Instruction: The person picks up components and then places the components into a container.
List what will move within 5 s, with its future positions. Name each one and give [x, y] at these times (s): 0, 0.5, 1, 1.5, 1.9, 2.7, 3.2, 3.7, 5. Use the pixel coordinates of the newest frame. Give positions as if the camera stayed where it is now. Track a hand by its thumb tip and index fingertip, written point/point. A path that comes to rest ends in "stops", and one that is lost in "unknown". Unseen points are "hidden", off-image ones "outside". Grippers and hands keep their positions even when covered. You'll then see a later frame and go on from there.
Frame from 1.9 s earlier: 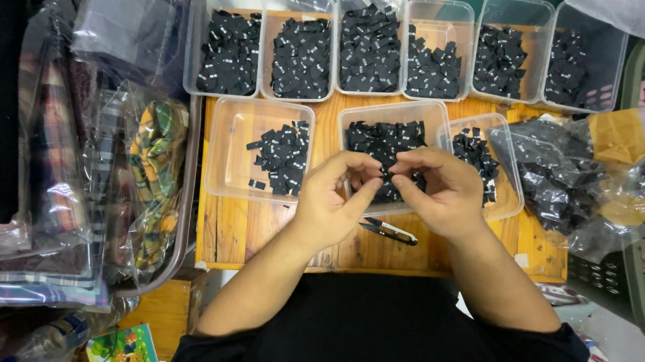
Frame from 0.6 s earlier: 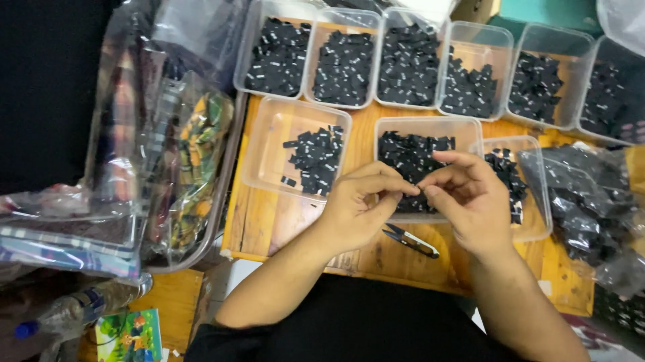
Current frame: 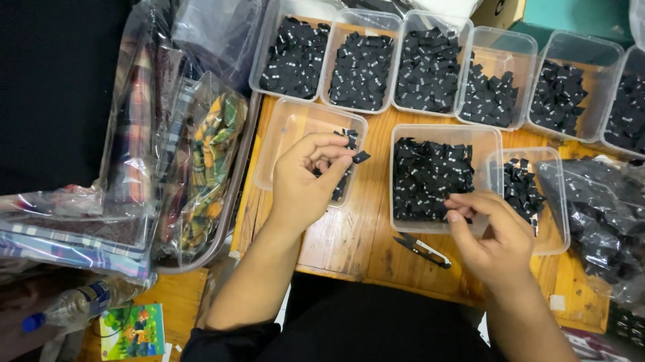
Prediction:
large clear tub of black labels: [445, 179] [445, 179] [445, 179] [445, 179] [439, 170] [433, 169] stops
small clear tub of black labels: [528, 200] [528, 200] [528, 200] [528, 200] [528, 200] [532, 194] [521, 185] [516, 164] [516, 164]
square clear tub with a few black labels: [309, 152] [309, 152] [309, 152] [309, 152] [309, 152] [317, 152] [327, 150] [323, 147] [323, 147]
small black fabric label: [361, 157] [360, 156] [322, 93] hidden hidden hidden hidden hidden hidden
left hand: [348, 157]/[348, 143] [348, 156]/[343, 143] [310, 94]/[311, 83] [297, 94]/[300, 84] [398, 142]/[403, 128] [372, 158]/[366, 150] [392, 141]/[388, 122] [376, 114]/[383, 114] [414, 156]/[413, 133]
right hand: [452, 208]/[454, 200] [488, 213]/[487, 209] [455, 233]/[455, 226] [447, 232]/[445, 225] [434, 237]/[432, 223] [484, 244]/[495, 217] [498, 222]/[503, 206] [404, 173]/[400, 169] [427, 152]/[419, 149]

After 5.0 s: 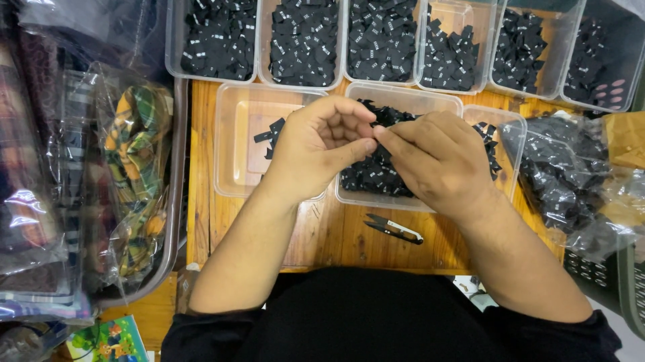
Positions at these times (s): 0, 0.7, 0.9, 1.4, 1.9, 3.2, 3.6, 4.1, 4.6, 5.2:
small black fabric label: [375, 128] [386, 119] [399, 120] [388, 114] [370, 105] hidden hidden hidden hidden hidden
left hand: [376, 143]/[372, 115] [371, 133]/[369, 113] [378, 135]/[383, 119] [366, 123]/[378, 115] [347, 119]/[363, 106] [301, 90]/[308, 87] [305, 90]/[314, 88] [308, 92]/[317, 90] [314, 94]/[325, 95] [346, 129]/[359, 112]
right hand: [390, 136]/[381, 134] [396, 140]/[401, 115] [410, 125]/[418, 97] [398, 128]/[407, 98] [376, 121]/[374, 109] [383, 165]/[369, 150] [374, 185]/[353, 177] [365, 188]/[360, 189] [367, 188]/[343, 173] [403, 178]/[352, 179]

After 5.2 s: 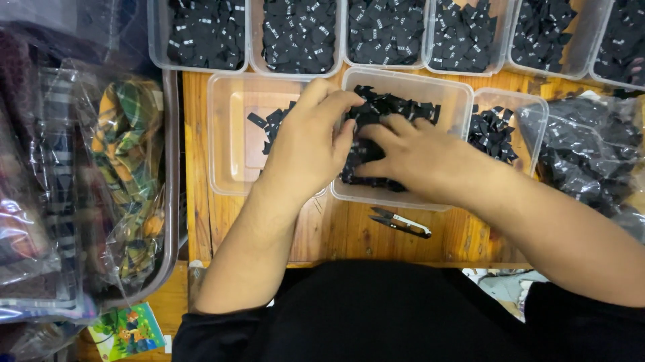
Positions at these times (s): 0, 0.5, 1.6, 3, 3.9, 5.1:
right hand: [410, 171]/[356, 172] [401, 154]/[362, 142] [350, 147]/[358, 137] [596, 70]/[597, 55] [371, 157]/[366, 143] [382, 147]/[378, 139]

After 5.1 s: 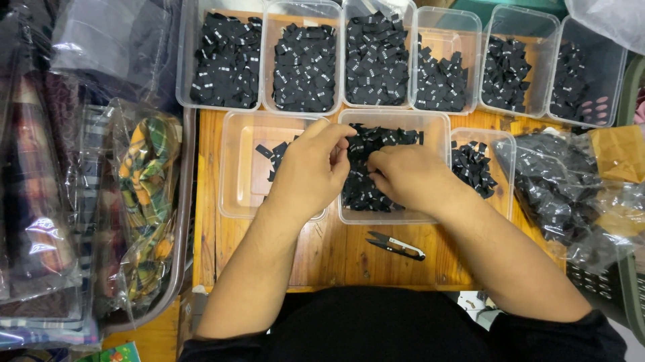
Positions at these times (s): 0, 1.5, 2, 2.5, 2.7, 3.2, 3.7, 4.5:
small black fabric label: hidden [377, 157] [375, 160] [357, 146] [319, 124] [329, 124] [349, 142] [358, 184]
left hand: [340, 151]/[354, 134] [366, 161]/[367, 153] [369, 165]/[375, 147] [356, 151]/[361, 136] [313, 128]/[317, 114] [327, 132]/[327, 117] [353, 151]/[359, 122] [393, 185]/[394, 160]
right hand: [377, 174]/[372, 167] [392, 176]/[386, 150] [390, 180]/[383, 151] [404, 149]/[397, 117] [371, 111]/[361, 88] [345, 121]/[333, 103] [394, 158]/[389, 127] [407, 243]/[406, 235]

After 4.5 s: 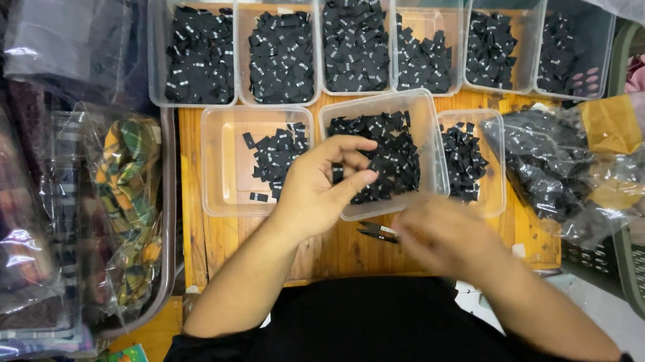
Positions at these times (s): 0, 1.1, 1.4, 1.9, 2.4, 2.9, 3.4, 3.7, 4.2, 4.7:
black and silver thread snips: [385, 233] [409, 239] [405, 233] [404, 242] [400, 242] [399, 241] stops
small black fabric label: [338, 174] [339, 254] [348, 239] [350, 242] [352, 245] [353, 244] [353, 244] [355, 245] [354, 243] [348, 242]
small black fabric label: hidden [365, 249] [371, 227] [377, 231] [377, 231] [378, 231] [377, 230] [379, 230] [379, 229] [374, 227]
left hand: [373, 173]/[373, 147] [363, 248]/[370, 245] [372, 229]/[372, 223] [379, 234]/[376, 225] [379, 230]/[377, 223] [380, 230]/[378, 223] [382, 231]/[378, 224] [387, 235]/[385, 228] [384, 234]/[383, 228] [369, 229]/[372, 222]
right hand: [394, 231]/[392, 223] [402, 243]/[400, 227] [399, 237]/[396, 223] [399, 246]/[396, 235] [394, 244]/[391, 232] [391, 242]/[389, 230] [388, 243]/[388, 232] [389, 243]/[388, 233] [388, 240]/[387, 231] [395, 238]/[392, 225]

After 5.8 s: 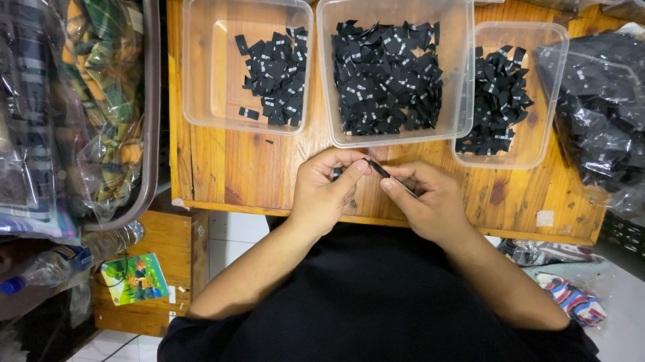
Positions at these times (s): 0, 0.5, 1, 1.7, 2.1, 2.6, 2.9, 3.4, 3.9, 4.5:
black and silver thread snips: [391, 178] [394, 177] [394, 177] [387, 172] [380, 174] [399, 179] [417, 200] [396, 219] [547, 170] [427, 226]
small black fabric label: [337, 173] [336, 173] [335, 176] hidden hidden hidden [348, 204] hidden hidden hidden
small black fabric label: [366, 159] [367, 160] [350, 160] [346, 166] hidden hidden hidden hidden hidden hidden
left hand: [362, 163]/[366, 157] [363, 163]/[366, 157] [334, 155]/[359, 152] [340, 173]/[349, 158] [269, 121]/[273, 115] [286, 165]/[305, 110] [340, 214]/[365, 151] [366, 218]/[386, 146] [361, 173]/[384, 149] [397, 59]/[406, 66]
right hand: [384, 180]/[383, 168] [388, 177]/[387, 165] [392, 175]/[389, 161] [379, 175]/[384, 155] [369, 179]/[375, 159] [391, 179]/[390, 157] [383, 200]/[387, 183] [366, 206]/[366, 206] [523, 138]/[528, 139] [403, 206]/[397, 195]

